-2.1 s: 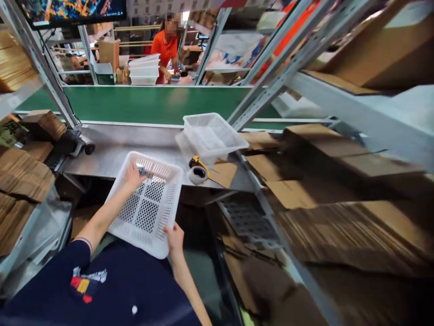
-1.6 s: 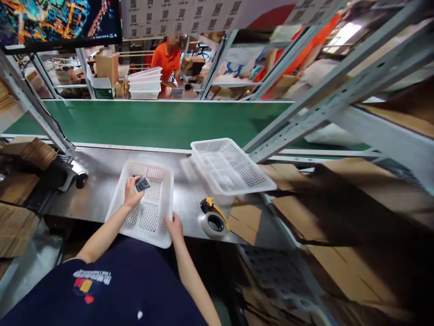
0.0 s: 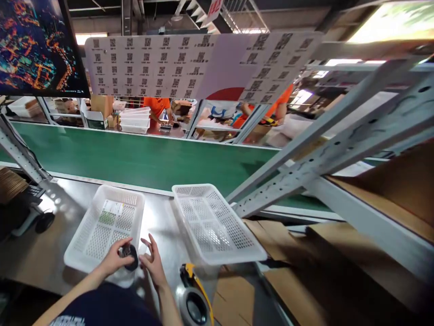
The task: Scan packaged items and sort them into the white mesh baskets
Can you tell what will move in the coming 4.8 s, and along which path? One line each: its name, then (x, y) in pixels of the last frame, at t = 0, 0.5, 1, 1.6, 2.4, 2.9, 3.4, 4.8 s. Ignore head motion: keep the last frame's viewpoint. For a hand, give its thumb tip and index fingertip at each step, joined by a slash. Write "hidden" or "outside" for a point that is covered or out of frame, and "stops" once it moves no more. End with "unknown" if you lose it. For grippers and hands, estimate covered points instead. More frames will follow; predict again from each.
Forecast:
small black packaged item: (128, 254) (133, 254) (131, 255) (136, 260) (134, 256) (132, 250) (136, 268) (139, 266)
left hand: (132, 259)/(133, 240) (133, 252)/(130, 239) (131, 252)/(127, 237) (136, 272)/(134, 246) (139, 269)/(137, 241) (138, 259)/(135, 234) (126, 280)/(137, 239) (129, 271)/(134, 261)
right hand: (141, 254)/(150, 236) (151, 248)/(158, 240) (150, 250)/(159, 240) (144, 268)/(149, 242) (133, 269)/(140, 240) (135, 258)/(137, 239) (146, 253)/(137, 244) (142, 278)/(144, 276)

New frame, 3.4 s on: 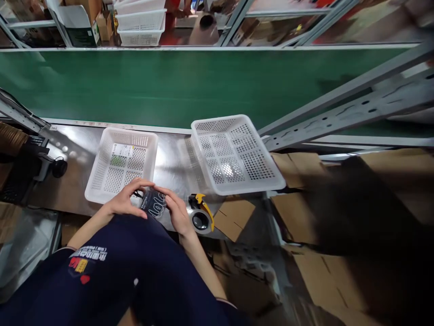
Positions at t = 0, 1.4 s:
left hand: (146, 218)/(153, 184) (149, 217)/(153, 211)
right hand: (165, 196)/(154, 187) (163, 219)/(164, 218)

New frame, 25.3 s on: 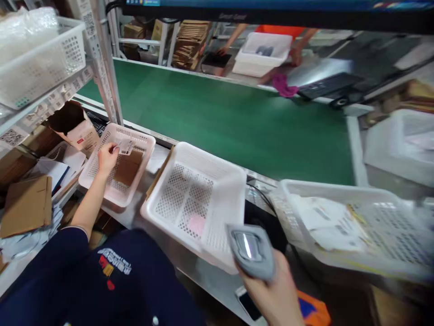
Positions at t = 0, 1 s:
small clear packet with white label: (124, 145) (205, 186)
left hand: (118, 151)/(119, 149) (127, 166)/(123, 162)

